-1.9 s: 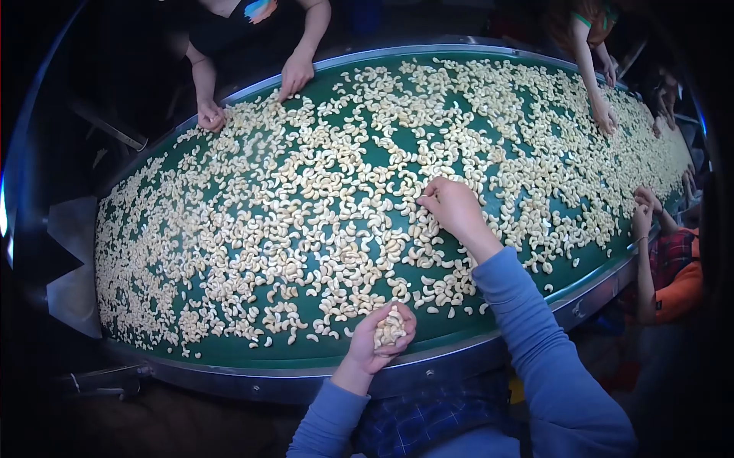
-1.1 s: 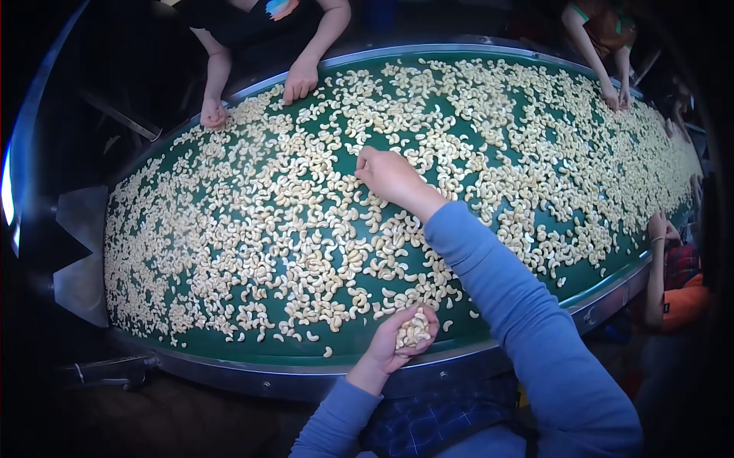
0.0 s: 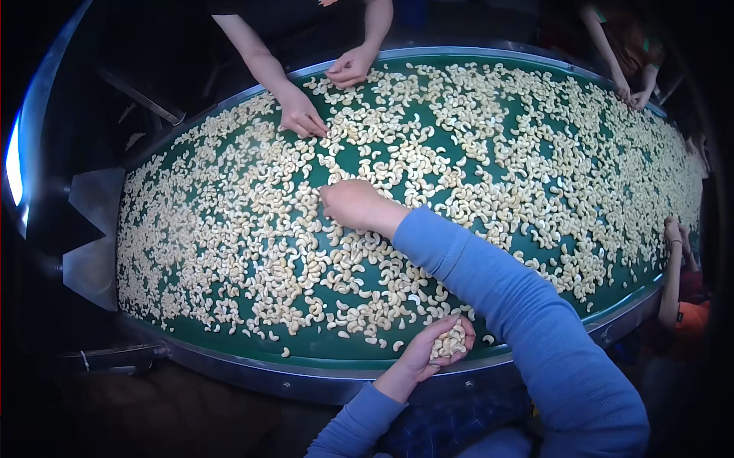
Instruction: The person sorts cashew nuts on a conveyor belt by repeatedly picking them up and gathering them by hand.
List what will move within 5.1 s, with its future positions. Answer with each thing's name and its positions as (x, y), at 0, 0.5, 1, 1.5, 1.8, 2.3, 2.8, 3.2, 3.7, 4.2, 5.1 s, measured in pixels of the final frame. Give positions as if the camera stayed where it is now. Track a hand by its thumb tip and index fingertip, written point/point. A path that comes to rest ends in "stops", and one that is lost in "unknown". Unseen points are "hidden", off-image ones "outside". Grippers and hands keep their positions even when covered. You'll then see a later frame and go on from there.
handful of cashews: (448, 342) (486, 335) (511, 335) (553, 316) (572, 309) (638, 292) (664, 330) hidden hidden hidden hidden
small handful of cashews: hidden hidden hidden (489, 235) (591, 260) hidden hidden hidden hidden hidden hidden
left hand: (452, 316)/(467, 332) (484, 308)/(499, 320) (508, 308)/(525, 314) (553, 292)/(566, 303) (567, 284)/(581, 292) (655, 285)/(647, 258) (641, 233)/(640, 232) (639, 235)/(637, 235) (653, 232)/(651, 230) (652, 223)/(649, 225) (654, 215)/(651, 212)
right hand: (326, 212)/(333, 206) (341, 220)/(345, 216) (348, 225)/(344, 225) (476, 215)/(472, 235) (584, 242)/(586, 250) (630, 272)/(622, 261) (667, 312)/(666, 317) (672, 283)/(672, 285) (653, 244)/(653, 244) (648, 236)/(650, 231) (670, 222)/(668, 218)

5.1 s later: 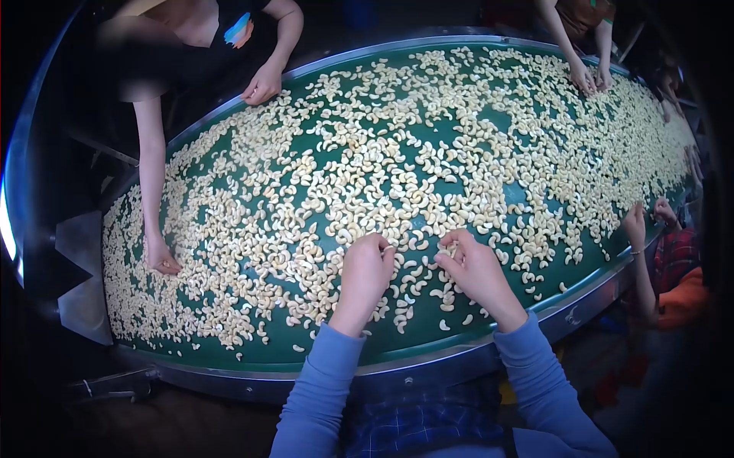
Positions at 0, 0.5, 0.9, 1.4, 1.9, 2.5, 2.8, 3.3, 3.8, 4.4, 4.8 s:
handful of cashews: hidden hidden (409, 257) hidden hidden hidden (542, 240) (591, 253) (591, 235) hidden hidden
left hand: (391, 249)/(381, 246) (394, 217)/(388, 218) (412, 233)/(415, 233) (453, 251)/(446, 251) (476, 194)/(464, 201) (488, 209)/(482, 210) (539, 218)/(542, 220) (587, 232)/(593, 247) (584, 210)/(593, 226) (587, 188)/(583, 190) (597, 203)/(596, 213)
right hand: (439, 258)/(448, 246) (433, 255)/(440, 251) (472, 224)/(471, 221) (521, 212)/(513, 224) (497, 212)/(498, 200) (575, 229)/(571, 231) (599, 222)/(594, 228) (601, 202)/(600, 200) (616, 188)/(610, 187) stops

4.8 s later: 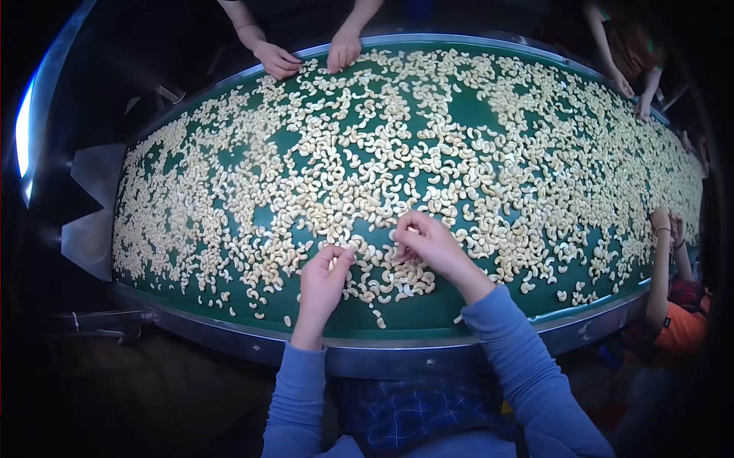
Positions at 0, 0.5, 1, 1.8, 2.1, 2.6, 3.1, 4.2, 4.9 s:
left hand: (347, 250)/(350, 262) (350, 256)/(346, 259) (338, 267)/(330, 272) (571, 227)/(573, 222) (562, 225)/(563, 222) (526, 206)/(520, 211) (568, 197)/(563, 199) (589, 195)/(581, 197) (647, 236)/(647, 250)
right hand: (395, 235)/(395, 239) (389, 268)/(395, 262) (504, 282)/(501, 286) (632, 317)/(622, 330) (613, 271)/(609, 271) (589, 221)/(589, 209) (628, 249)/(625, 246) (657, 255)/(654, 253) (659, 238)/(662, 220)

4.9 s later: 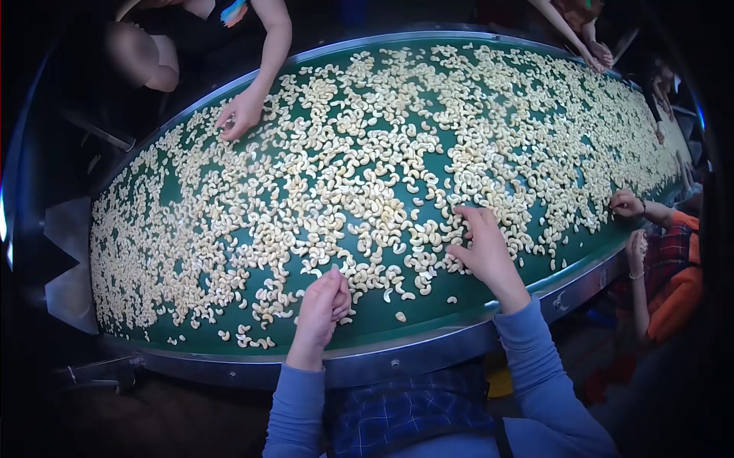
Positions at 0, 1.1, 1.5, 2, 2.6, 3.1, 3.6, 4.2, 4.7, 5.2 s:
few cashews: hidden hidden hidden (579, 242) (579, 253) (593, 254) hidden hidden hidden hidden
left hand: (334, 270)/(342, 291) (485, 259)/(479, 261) (523, 250)/(516, 250) (500, 276)/(493, 273) (539, 250)/(541, 260) (580, 198)/(571, 200) (595, 204)/(588, 206) (630, 200)/(628, 207) (575, 144)/(576, 139) (570, 152)/(568, 149)
right hand: (454, 248)/(459, 215) (521, 233)/(524, 230) (540, 258)/(542, 254) (573, 246)/(575, 243) (576, 255)/(575, 252) (589, 260)/(586, 254) (595, 191)/(594, 189) (616, 203)/(612, 204) (649, 229)/(646, 233) (647, 217)/(647, 218)

